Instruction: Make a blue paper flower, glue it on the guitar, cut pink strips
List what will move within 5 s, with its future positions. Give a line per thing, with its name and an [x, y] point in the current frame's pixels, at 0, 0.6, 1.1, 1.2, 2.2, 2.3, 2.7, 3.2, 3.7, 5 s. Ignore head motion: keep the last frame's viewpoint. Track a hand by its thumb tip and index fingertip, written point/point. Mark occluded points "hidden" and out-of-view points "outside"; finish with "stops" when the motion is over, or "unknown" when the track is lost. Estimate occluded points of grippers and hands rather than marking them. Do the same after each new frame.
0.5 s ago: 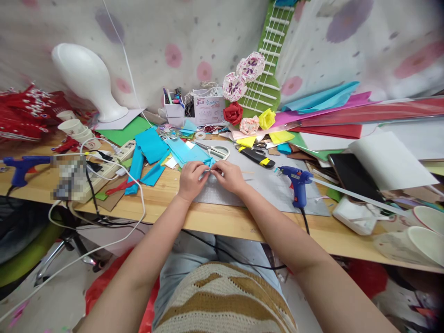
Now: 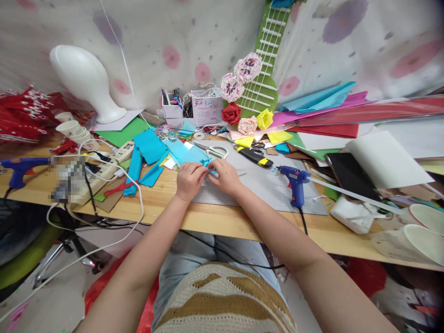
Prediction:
left hand: [206, 171]/[207, 171] [203, 172]/[202, 171] [205, 173]/[203, 173] [206, 174]/[203, 174] [213, 178]/[207, 179] [213, 177]/[207, 179] [212, 179]/[209, 177] [210, 176]/[209, 175] [204, 171]/[203, 168] [210, 175]/[206, 172]
right hand: [209, 174]/[208, 171] [208, 172]/[207, 174] [208, 173]/[207, 175] [208, 174]/[207, 174] [215, 178]/[214, 179] [215, 179]/[213, 177] [216, 177]/[216, 178] [217, 176]/[217, 177] [217, 175]/[217, 175] [213, 175]/[213, 176]

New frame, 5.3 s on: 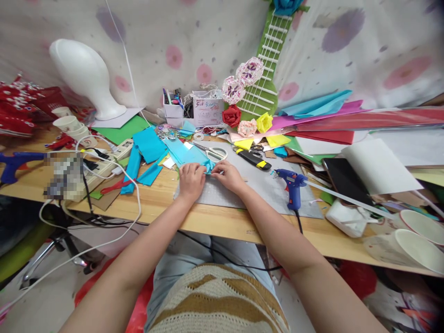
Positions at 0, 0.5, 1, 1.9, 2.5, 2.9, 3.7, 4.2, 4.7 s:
thin wooden skewer: [226, 178] [226, 178] [226, 175] [226, 174] [227, 174] [227, 173] [226, 175] [221, 170] [229, 160]
left hand: [204, 172]/[205, 172] [209, 174]/[207, 175] [206, 171]/[206, 176] [208, 171]/[205, 174] [207, 171]/[205, 175] [209, 172]/[206, 174] [207, 170]/[205, 174] [204, 169]/[201, 171] [195, 174]/[197, 167]
right hand: [212, 175]/[211, 175] [210, 176]/[210, 175] [211, 176]/[211, 173] [212, 173]/[211, 172] [209, 174]/[211, 173] [210, 171]/[212, 172] [210, 172]/[209, 171] [227, 172]/[224, 168] [229, 163]/[228, 165]

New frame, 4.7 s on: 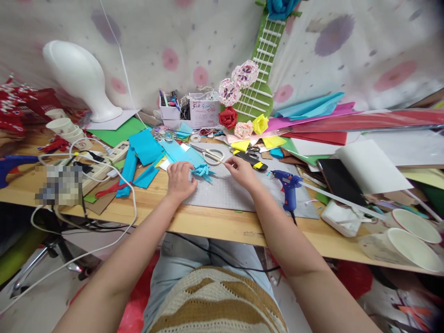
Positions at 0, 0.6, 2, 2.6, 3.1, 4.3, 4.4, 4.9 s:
thin wooden skewer: [225, 162] [220, 163] [222, 177] [221, 177] [223, 174] stops
left hand: [192, 176]/[193, 169] [196, 163]/[193, 152] [200, 179]/[206, 176] [198, 178]/[203, 176] [199, 175]/[203, 168] stops
right hand: [226, 165]/[225, 166] [215, 167]/[213, 164] [214, 177]/[214, 176] [209, 176]/[207, 175] [211, 172]/[208, 172] stops

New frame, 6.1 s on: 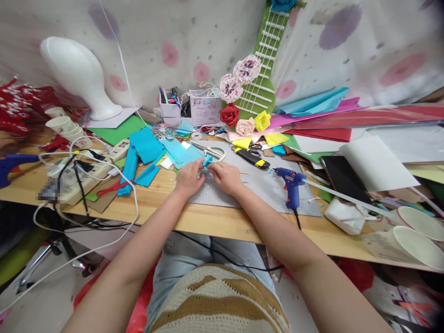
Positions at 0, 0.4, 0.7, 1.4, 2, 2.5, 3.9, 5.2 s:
left hand: [200, 173]/[204, 160] [201, 174]/[204, 161] [203, 175]/[205, 160] [202, 172]/[206, 161] [200, 170]/[203, 167] [202, 172]/[201, 174] [205, 175]/[199, 174] [207, 175]/[203, 178]
right hand: [210, 171]/[207, 170] [210, 173]/[208, 171] [210, 174]/[208, 172] [210, 173]/[207, 173] [210, 171]/[210, 173] [205, 175]/[207, 172] [208, 176]/[207, 179] [209, 176]/[208, 177]

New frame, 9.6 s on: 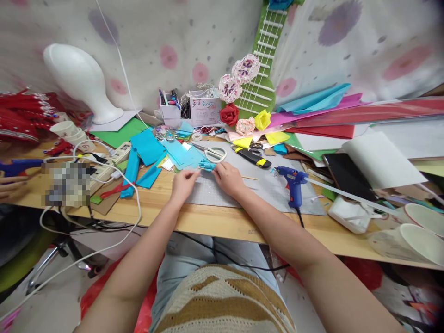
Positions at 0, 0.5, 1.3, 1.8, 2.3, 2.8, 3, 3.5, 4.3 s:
small blue crepe paper flower: [207, 166] [206, 162] [198, 159] [193, 159] [196, 159] [199, 161] [201, 162] stops
thin wooden skewer: [234, 176] [234, 175] [227, 172] [229, 166] [239, 167] [233, 173] [229, 174] [226, 172] [230, 172]
left hand: [200, 170]/[198, 175] [210, 168]/[208, 169] [199, 164]/[199, 161] [190, 161]/[189, 157] [186, 153]/[181, 145] [198, 175]/[195, 164] [201, 176]/[197, 163] [198, 176]/[201, 166] [201, 173]/[202, 163]
right hand: [213, 171]/[214, 173] [213, 170]/[213, 173] [212, 169]/[213, 171] [221, 165]/[221, 168] [227, 161]/[226, 163] [217, 168]/[217, 168] [214, 169]/[212, 170] [209, 170]/[210, 172] [216, 165]/[214, 167]

